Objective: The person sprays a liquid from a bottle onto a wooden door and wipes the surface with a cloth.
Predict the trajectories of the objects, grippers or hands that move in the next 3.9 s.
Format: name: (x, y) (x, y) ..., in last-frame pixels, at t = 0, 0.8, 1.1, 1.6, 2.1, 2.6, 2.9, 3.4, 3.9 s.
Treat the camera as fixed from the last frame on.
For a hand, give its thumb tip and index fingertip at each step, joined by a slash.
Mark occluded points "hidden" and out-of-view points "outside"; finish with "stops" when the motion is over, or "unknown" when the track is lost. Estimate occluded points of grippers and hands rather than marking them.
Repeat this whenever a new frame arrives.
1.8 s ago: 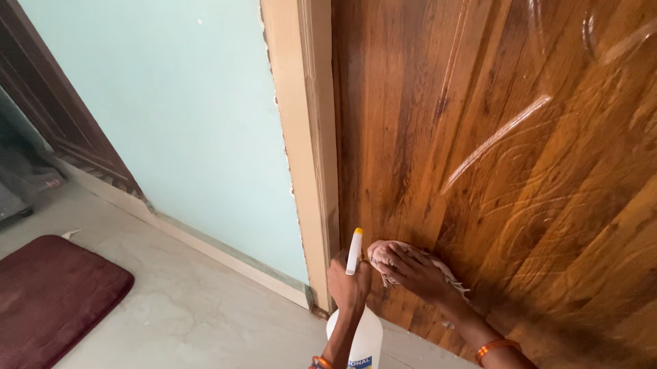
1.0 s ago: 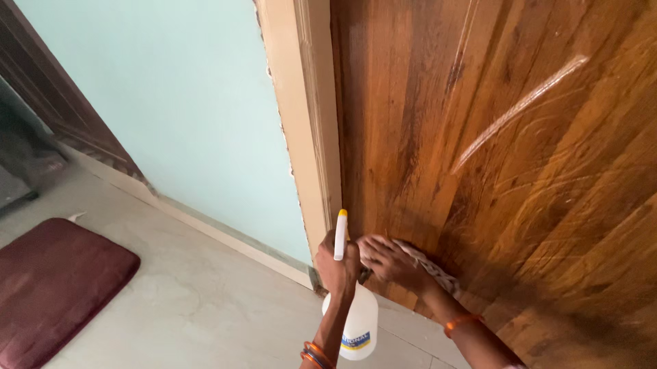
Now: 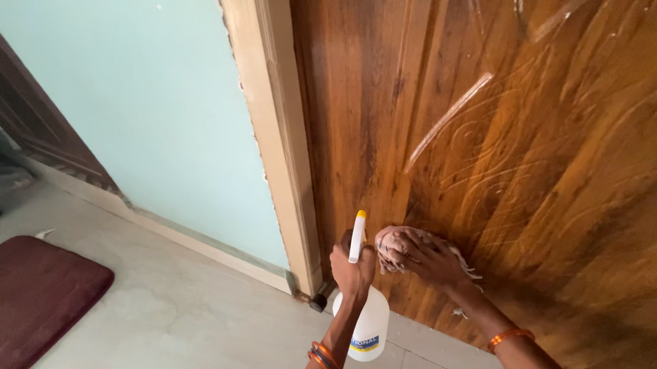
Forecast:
white spray bottle with yellow nozzle: (370, 305) (401, 305) (412, 306) (435, 306) (433, 315) (421, 307) (411, 302) (406, 302) (401, 307)
pink cloth: (413, 249) (441, 227) (507, 196) (499, 239) (556, 214) (483, 214) (458, 209) (467, 237) (426, 247)
left hand: (363, 247)/(361, 240) (396, 242)/(394, 231) (410, 247)/(408, 243) (437, 246)/(431, 242) (444, 249)/(435, 250) (420, 247)/(418, 245) (407, 247)/(406, 243) (403, 248)/(401, 240) (398, 249)/(395, 242)
right hand: (409, 258)/(392, 246) (437, 237)/(424, 223) (508, 199)/(510, 188) (493, 250)/(487, 239) (535, 212)/(564, 208) (469, 219)/(472, 210) (434, 221)/(443, 205) (465, 258)/(445, 235) (416, 257)/(399, 244)

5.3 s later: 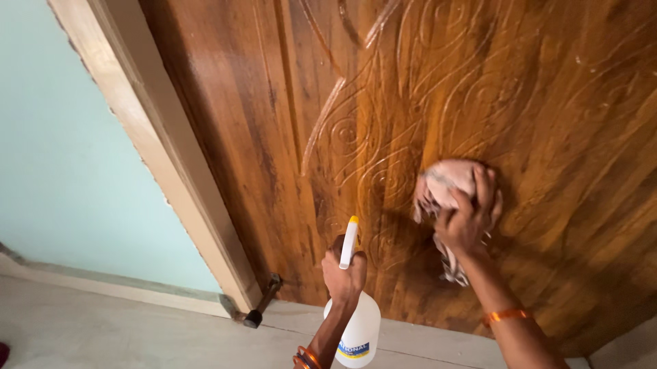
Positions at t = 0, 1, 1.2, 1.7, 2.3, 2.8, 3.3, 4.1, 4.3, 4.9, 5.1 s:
white spray bottle with yellow nozzle: (362, 311) (392, 308) (399, 307) (413, 308) (422, 305) (399, 298) (385, 297) (363, 298) (373, 306) (419, 314) (429, 315)
pink cloth: (454, 193) (457, 172) (431, 207) (525, 180) (479, 258) (453, 228) (447, 270) (398, 258) (433, 256) (517, 223) (520, 260)
left hand: (354, 252)/(352, 242) (387, 253)/(383, 246) (395, 251)/(392, 241) (413, 254)/(411, 247) (423, 251)/(420, 245) (396, 247)/(393, 242) (379, 249)/(378, 242) (352, 249)/(351, 238) (365, 247)/(366, 245) (418, 257)/(416, 262) (432, 253)/(431, 247)
right hand: (448, 195)/(460, 184) (444, 170)/(459, 167) (422, 215)/(420, 209) (509, 183)/(538, 174) (474, 264)/(462, 256) (438, 227)/(445, 222) (448, 262)/(417, 274) (393, 270)/(377, 259) (422, 270)/(413, 256) (505, 223)/(534, 218) (510, 249)/(541, 250)

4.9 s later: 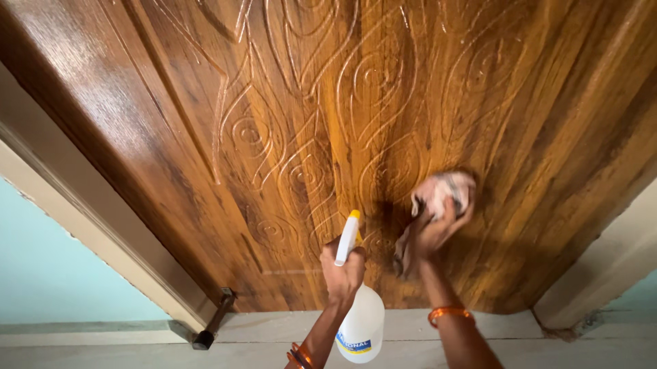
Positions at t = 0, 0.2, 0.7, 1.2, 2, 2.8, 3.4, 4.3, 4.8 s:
white spray bottle with yellow nozzle: (362, 304) (374, 303) (410, 310) (424, 297) (401, 286) (407, 282) (410, 283) (424, 288) (433, 296)
pink cloth: (439, 201) (449, 235) (518, 218) (453, 205) (433, 248) (438, 248) (514, 182) (561, 180) (568, 197)
left hand: (354, 249)/(354, 255) (369, 243)/(367, 237) (426, 250)/(424, 255) (426, 243)/(426, 239) (407, 242)/(406, 239) (415, 249)/(412, 239) (409, 251)/(410, 243) (423, 255)/(418, 251) (433, 261)/(433, 258)
right hand: (431, 203)/(450, 194) (440, 226)/(465, 221) (509, 211)/(546, 209) (439, 212)/(443, 202) (422, 256)/(413, 247) (422, 255)/(427, 247) (509, 194)/(513, 173) (549, 170)/(577, 169) (549, 186)/(580, 181)

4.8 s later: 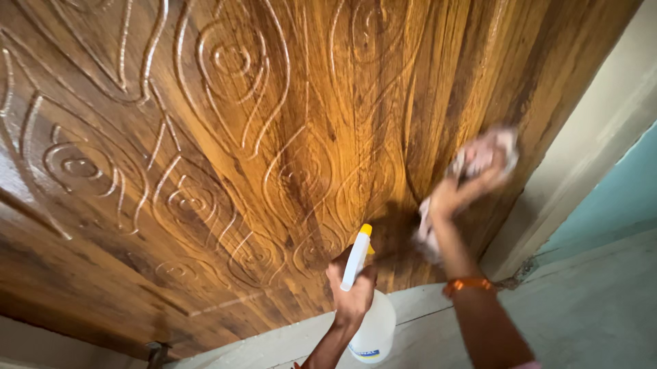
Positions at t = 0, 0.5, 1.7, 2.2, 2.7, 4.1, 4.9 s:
white spray bottle with yellow nozzle: (375, 309) (392, 308) (369, 303) (352, 303) (317, 313) outside outside
pink cloth: (478, 164) (491, 183) (462, 233) (438, 180) (371, 243) (292, 270) (274, 289)
left hand: (367, 269)/(366, 265) (383, 266)/(384, 264) (361, 271)/(360, 259) (341, 270)/(340, 258) (308, 279)/(309, 259) (232, 324)/(232, 306) (185, 357)/(186, 333)
right hand: (459, 156)/(485, 145) (477, 181)/(503, 168) (465, 228)/(485, 215) (420, 184)/(434, 170) (362, 246)/(365, 239) (280, 286)/(266, 279) (253, 308)/(233, 305)

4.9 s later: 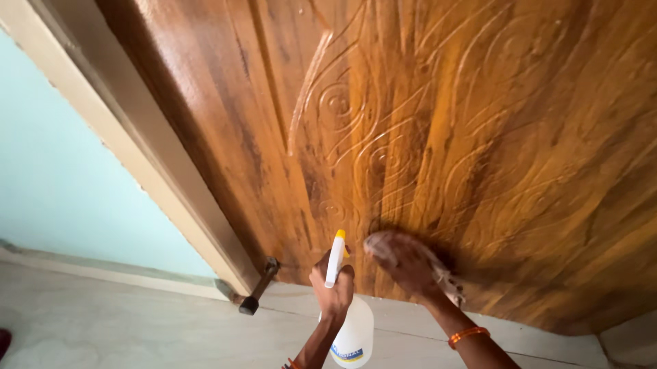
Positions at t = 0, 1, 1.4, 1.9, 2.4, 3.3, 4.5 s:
white spray bottle with yellow nozzle: (354, 313) (331, 322) (320, 323) (318, 326) (298, 333) (274, 340) (262, 344)
pink cloth: (409, 257) (361, 243) (326, 215) (361, 268) (367, 267) (308, 258) (256, 195)
left hand: (342, 271)/(346, 253) (318, 276)/(318, 268) (305, 281)/(303, 261) (303, 283)/(301, 271) (287, 289)/(282, 270) (255, 289)/(255, 288) (243, 298)/(244, 284)
right hand: (382, 264)/(368, 252) (358, 251)/(337, 242) (319, 225)/(295, 215) (328, 273)/(315, 263) (343, 271)/(331, 260) (289, 265)/(269, 252) (255, 200)/(211, 198)

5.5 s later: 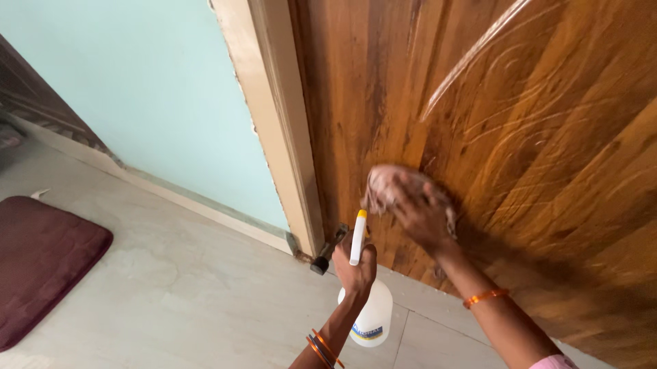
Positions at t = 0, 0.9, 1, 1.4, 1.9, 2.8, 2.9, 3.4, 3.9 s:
white spray bottle with yellow nozzle: (375, 293) (383, 291) (383, 287) (387, 279) (402, 285) (437, 298) (440, 298) (462, 297) (489, 316)
pink cloth: (406, 195) (425, 261) (427, 259) (418, 240) (461, 259) (512, 280) (491, 269) (518, 278) (552, 283)
left hand: (365, 246)/(364, 237) (375, 239)/(373, 240) (375, 241)/(374, 231) (379, 235)/(378, 227) (398, 244)/(397, 226) (433, 256)/(435, 240) (437, 254)/(438, 240) (462, 253)/(464, 237) (500, 269)/(501, 261)
right hand: (393, 203)/(383, 189) (399, 264)/(387, 242) (406, 268)/(395, 246) (393, 244)/(384, 227) (439, 261)/(432, 247) (490, 286)/(479, 272) (467, 271)/(456, 259) (503, 288)/(494, 274) (535, 294)/(526, 279)

